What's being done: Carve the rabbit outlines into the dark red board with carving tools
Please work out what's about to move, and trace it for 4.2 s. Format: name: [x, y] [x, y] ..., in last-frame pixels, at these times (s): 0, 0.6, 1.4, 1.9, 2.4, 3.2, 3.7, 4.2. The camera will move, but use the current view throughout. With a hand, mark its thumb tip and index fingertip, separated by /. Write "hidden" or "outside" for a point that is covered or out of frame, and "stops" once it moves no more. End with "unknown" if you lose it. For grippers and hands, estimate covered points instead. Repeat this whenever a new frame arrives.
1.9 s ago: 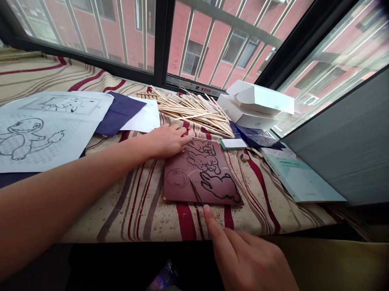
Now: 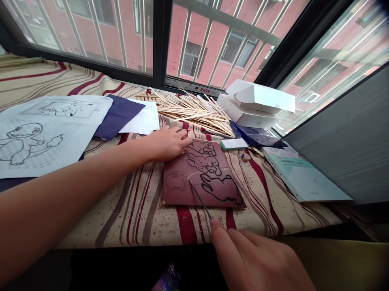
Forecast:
black-handled carving tool: hidden [212, 220] [218, 213] [228, 222] [225, 223] [222, 222] [218, 216] [217, 219]
left hand: [184, 148]/[186, 144] [184, 148]/[185, 145] [183, 146]/[180, 143] [176, 135]/[172, 136] [177, 137]/[172, 138] [178, 141]/[174, 140] stops

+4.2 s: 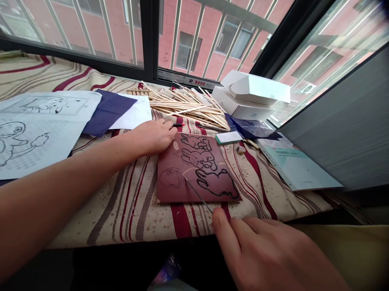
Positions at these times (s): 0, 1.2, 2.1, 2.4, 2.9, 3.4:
black-handled carving tool: [211, 213] [212, 210] [217, 219] [219, 220] [226, 144] [209, 136]
right hand: [238, 229]/[215, 214] [234, 234]/[212, 214] [235, 237]/[215, 219] [236, 236]/[215, 218] [225, 147]/[224, 151] [217, 131]/[214, 130]

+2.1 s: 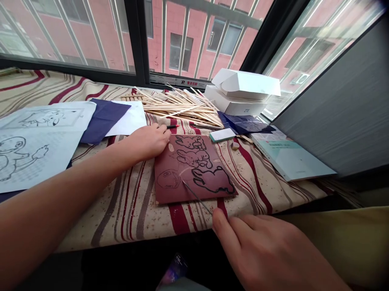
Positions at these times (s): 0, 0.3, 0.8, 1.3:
black-handled carving tool: [211, 213] [214, 214] [219, 141] [203, 135]
right hand: [227, 228]/[209, 213] [229, 227]/[210, 212] [218, 144]/[217, 148] [210, 129]/[208, 128]

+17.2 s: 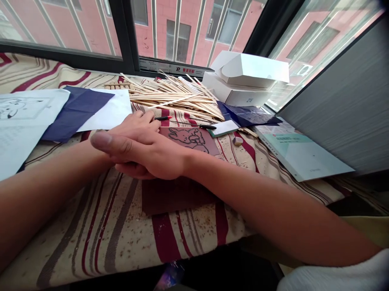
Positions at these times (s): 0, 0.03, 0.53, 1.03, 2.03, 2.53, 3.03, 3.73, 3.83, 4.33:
black-handled carving tool: [201, 126] [201, 126] hidden hidden [212, 174] [213, 208] [207, 209] [209, 211] [204, 203] [205, 203]
wooden-handled carving tool: hidden hidden [177, 119] [196, 110] [232, 180] [239, 257] [224, 285] [230, 280] [222, 263] [228, 266]

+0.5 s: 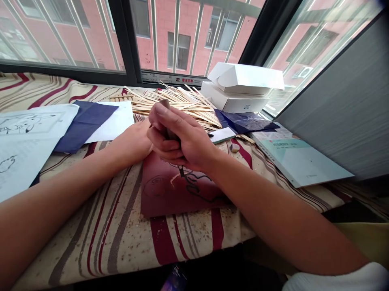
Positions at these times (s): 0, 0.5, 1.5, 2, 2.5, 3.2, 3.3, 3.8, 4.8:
black-handled carving tool: hidden hidden [213, 180] [214, 214] [209, 215] [210, 218] [206, 209] [206, 209] [202, 203]
wooden-handled carving tool: [172, 136] [187, 128] [224, 189] [231, 261] [217, 288] [221, 283] [214, 267] [220, 270] [223, 259]
right hand: [146, 83]/[168, 128] [174, 68]/[179, 110] [210, 181]/[200, 173] [217, 240]/[205, 229] [213, 248]/[197, 231] [218, 244]/[203, 234] [221, 242]/[205, 237] [226, 239]/[208, 241] [225, 242]/[205, 238]

